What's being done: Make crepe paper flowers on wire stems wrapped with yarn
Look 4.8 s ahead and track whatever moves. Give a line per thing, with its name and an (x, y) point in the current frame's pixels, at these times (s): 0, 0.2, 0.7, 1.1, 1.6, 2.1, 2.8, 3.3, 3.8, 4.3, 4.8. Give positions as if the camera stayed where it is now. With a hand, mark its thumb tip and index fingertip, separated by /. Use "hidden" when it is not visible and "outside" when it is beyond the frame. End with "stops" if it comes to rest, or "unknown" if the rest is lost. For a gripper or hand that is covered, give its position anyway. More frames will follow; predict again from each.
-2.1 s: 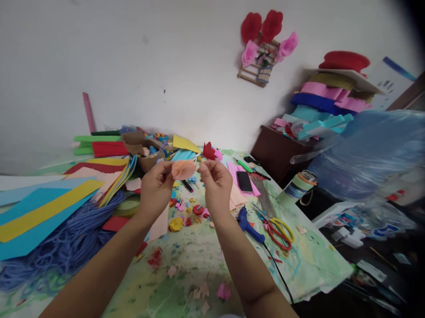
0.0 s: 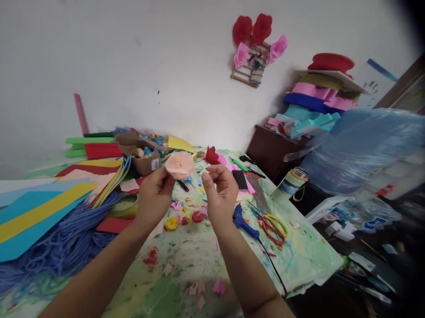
yarn-wrapped wire stem with colorful paper flowers: (216, 159) (220, 161) (191, 133) (175, 124) (179, 124) (187, 129) (187, 135) (190, 129) (207, 143) (219, 154) (221, 154)
left hand: (177, 174)/(179, 173) (173, 170)/(174, 168) (151, 157)/(140, 160) (151, 156)/(137, 167) (149, 154)/(140, 164) (153, 156)/(146, 155) (159, 167)/(162, 166) (163, 161)/(160, 160) (176, 170)/(170, 165) (182, 179)/(178, 170) (190, 186)/(184, 182)
right hand: (204, 172)/(206, 173) (195, 183)/(194, 192) (244, 164)/(242, 165) (241, 162)/(223, 168) (215, 170)/(214, 178) (231, 170)/(230, 176) (228, 170)/(226, 176) (227, 170)/(224, 175) (228, 164)/(228, 158) (230, 164)/(227, 166) (237, 162)/(233, 165)

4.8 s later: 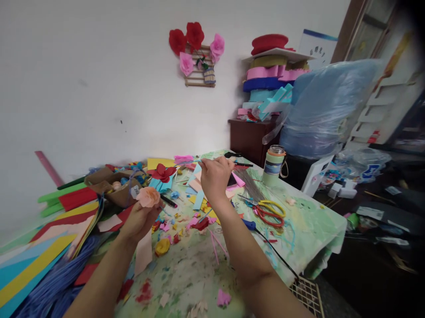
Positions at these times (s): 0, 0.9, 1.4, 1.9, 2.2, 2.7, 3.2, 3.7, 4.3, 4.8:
yarn-wrapped wire stem with colorful paper flowers: (183, 159) (180, 160) (175, 157) (181, 163) (171, 159) (95, 140) (129, 145) (141, 170) (148, 167) (147, 159)
left hand: (161, 202)/(155, 200) (149, 198)/(140, 195) (144, 199)/(138, 194) (154, 204)/(149, 198) (145, 199)/(138, 198) (110, 193)/(97, 194) (128, 192)/(120, 194) (105, 198)/(96, 200) (119, 198)/(113, 196) (125, 196)/(123, 194)
right hand: (201, 161)/(200, 166) (200, 165)/(197, 169) (200, 167)/(196, 171) (212, 165)/(203, 165) (200, 163)/(196, 158) (189, 169)/(188, 182) (170, 183)/(169, 192) (206, 173)/(206, 177) (201, 180)/(201, 185) (189, 184)/(194, 190)

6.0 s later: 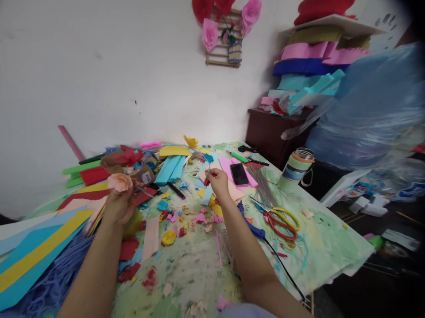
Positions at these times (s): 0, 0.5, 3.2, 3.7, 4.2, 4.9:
yarn-wrapped wire stem with colorful paper flowers: (151, 146) (165, 142) (177, 200) (176, 167) (179, 160) (180, 165)
right hand: (206, 173)/(205, 178) (202, 179)/(205, 185) (231, 188)/(230, 184) (233, 187)/(230, 192) (232, 188)/(230, 194) (229, 190)/(228, 193)

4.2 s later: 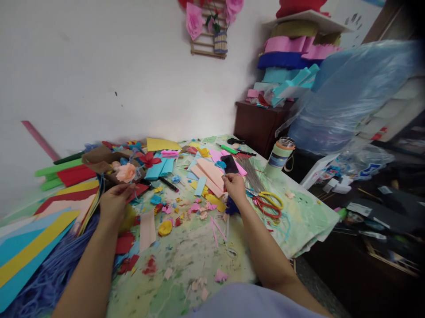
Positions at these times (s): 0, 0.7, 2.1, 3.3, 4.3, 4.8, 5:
yarn-wrapped wire stem with colorful paper flowers: (170, 154) (171, 158) (156, 174) (165, 152) (171, 169) stops
left hand: (136, 186)/(132, 185) (137, 189)/(134, 188) (127, 194)/(115, 200) (141, 188)/(136, 188) (155, 202)/(153, 203) (158, 200)/(154, 199) (157, 199)/(155, 198)
right hand: (223, 177)/(222, 183) (221, 179)/(220, 183) (228, 174)/(225, 173) (218, 179)/(217, 184) (212, 186)/(214, 188) (185, 198)/(188, 196) (164, 223)/(168, 219)

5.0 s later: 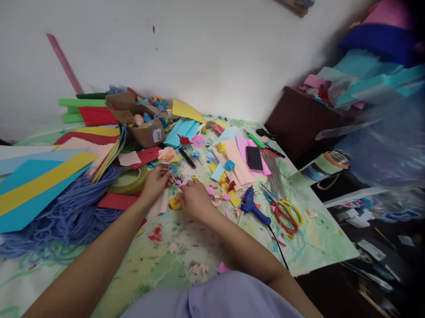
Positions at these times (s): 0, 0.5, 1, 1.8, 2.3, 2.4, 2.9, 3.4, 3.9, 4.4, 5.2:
yarn-wrapped wire stem with colorful paper flowers: (199, 141) (199, 142) (202, 142) (203, 143) (203, 144) (203, 143) (200, 147) (201, 148) (201, 148) (198, 149) (201, 157)
yellow crepe paper rose: (175, 203) (176, 193) (178, 176) (180, 175) (180, 175) (180, 174) (179, 175) (179, 178) (179, 176) (171, 173) (189, 194)
left hand: (176, 170)/(172, 168) (178, 171)/(176, 168) (182, 175)/(181, 170) (184, 177)/(183, 173) (184, 178)/(183, 173) (184, 179)/(183, 173) (183, 180)/(180, 174) (181, 185)/(178, 176) (180, 179)/(175, 174) (173, 174)/(168, 170) (190, 197)/(185, 190)
right hand: (177, 197)/(182, 195) (177, 191)/(179, 189) (181, 172)/(184, 172) (183, 170)/(185, 171) (183, 171)/(184, 171) (184, 171)/(184, 171) (182, 171)/(183, 172) (181, 178)/(183, 171) (181, 179)/(183, 173) (253, 204)/(247, 207) (198, 203)/(194, 201)

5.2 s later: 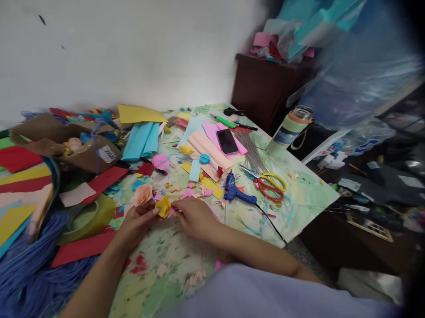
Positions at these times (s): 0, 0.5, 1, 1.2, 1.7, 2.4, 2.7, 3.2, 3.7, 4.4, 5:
yarn-wrapped wire stem with colorful paper flowers: (161, 163) (160, 162) (160, 163) (160, 165) (161, 170) (159, 171) (158, 168) stops
yellow crepe paper rose: (163, 207) (162, 207) (163, 208) (164, 208) (167, 216) (166, 228) (175, 236) stops
blue hot glue gun: (235, 192) (235, 192) (235, 192) (235, 192) (235, 192) (235, 192) (235, 192) (235, 192) (232, 191) (216, 212) (191, 224)
left hand: (162, 211)/(156, 204) (159, 210)/(155, 203) (162, 215)/(156, 207) (162, 214)/(155, 205) (164, 219)/(159, 208) (162, 232)/(168, 219) (164, 211)/(164, 207) (163, 210)/(159, 203) (159, 207)/(158, 202) (160, 207)/(159, 203) (161, 207)/(160, 205)
right hand: (174, 214)/(169, 213) (173, 213)/(173, 215) (169, 218)/(174, 216) (174, 215)/(178, 217) (187, 218)/(189, 219) (181, 214)/(186, 217) (179, 219)/(182, 219) (250, 205)/(246, 192) (245, 201)/(241, 189) (217, 219)/(217, 217) (188, 232)/(200, 234)

